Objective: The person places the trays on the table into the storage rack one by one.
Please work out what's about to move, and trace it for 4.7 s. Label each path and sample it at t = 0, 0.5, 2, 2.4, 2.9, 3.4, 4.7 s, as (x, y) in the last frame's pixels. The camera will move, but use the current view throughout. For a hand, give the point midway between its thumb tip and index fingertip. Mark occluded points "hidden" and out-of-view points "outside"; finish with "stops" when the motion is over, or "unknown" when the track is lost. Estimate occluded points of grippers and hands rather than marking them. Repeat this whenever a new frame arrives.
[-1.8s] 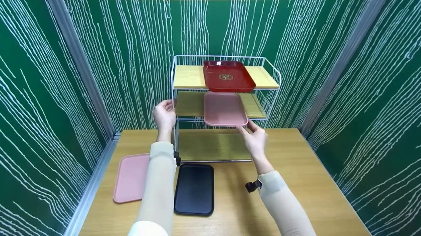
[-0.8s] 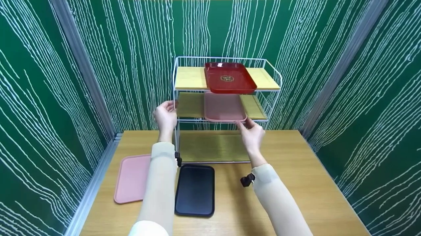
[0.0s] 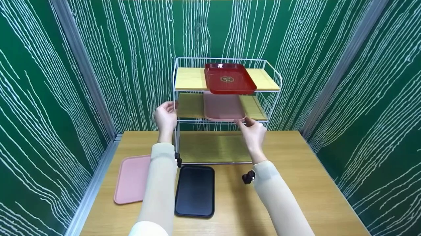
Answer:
left hand: (186, 105) (186, 104) (185, 105) (180, 116) (184, 158) (186, 187) (184, 194)
right hand: (247, 117) (268, 112) (276, 112) stops

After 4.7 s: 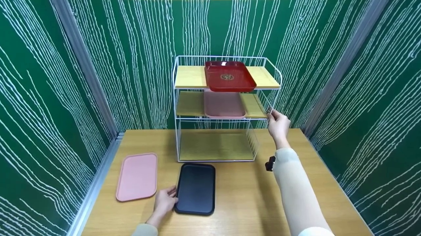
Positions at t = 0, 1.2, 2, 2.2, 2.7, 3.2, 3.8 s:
black tray: (196, 188) (197, 188) (206, 182) (207, 179) (214, 172) (222, 164) (224, 158)
left hand: (185, 192) (186, 193) (194, 188) (196, 185) (205, 179) (214, 171) (218, 165)

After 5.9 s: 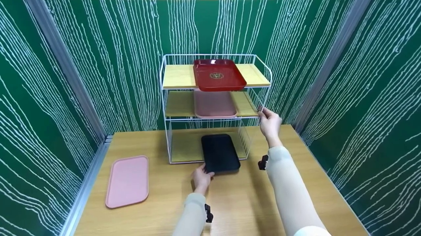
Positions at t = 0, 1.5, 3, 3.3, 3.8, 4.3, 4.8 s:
left hand: (218, 167) (220, 161) (211, 163) (199, 163) (180, 167) (154, 173) (122, 183)

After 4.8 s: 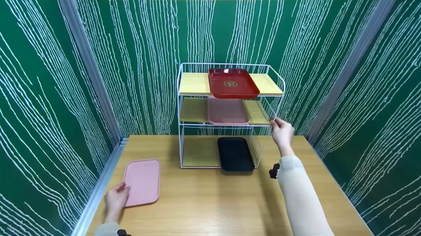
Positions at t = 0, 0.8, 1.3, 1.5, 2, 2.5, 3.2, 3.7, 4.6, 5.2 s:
pink tray: (141, 182) (141, 182) (141, 182) (140, 182) (140, 181) (141, 180) (146, 181) (157, 182) (171, 189) (185, 191)
left hand: (135, 183) (128, 193) (128, 192) (126, 191) (128, 192) (128, 189) (134, 190) (144, 190) (157, 194) (171, 196)

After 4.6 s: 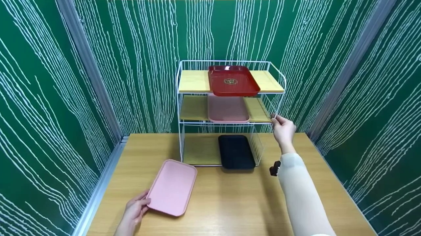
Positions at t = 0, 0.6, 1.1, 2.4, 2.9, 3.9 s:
pink tray: (172, 187) (186, 189) (193, 182) (203, 161) stops
left hand: (158, 193) (172, 194) (180, 187) (194, 170) (195, 169) (200, 174)

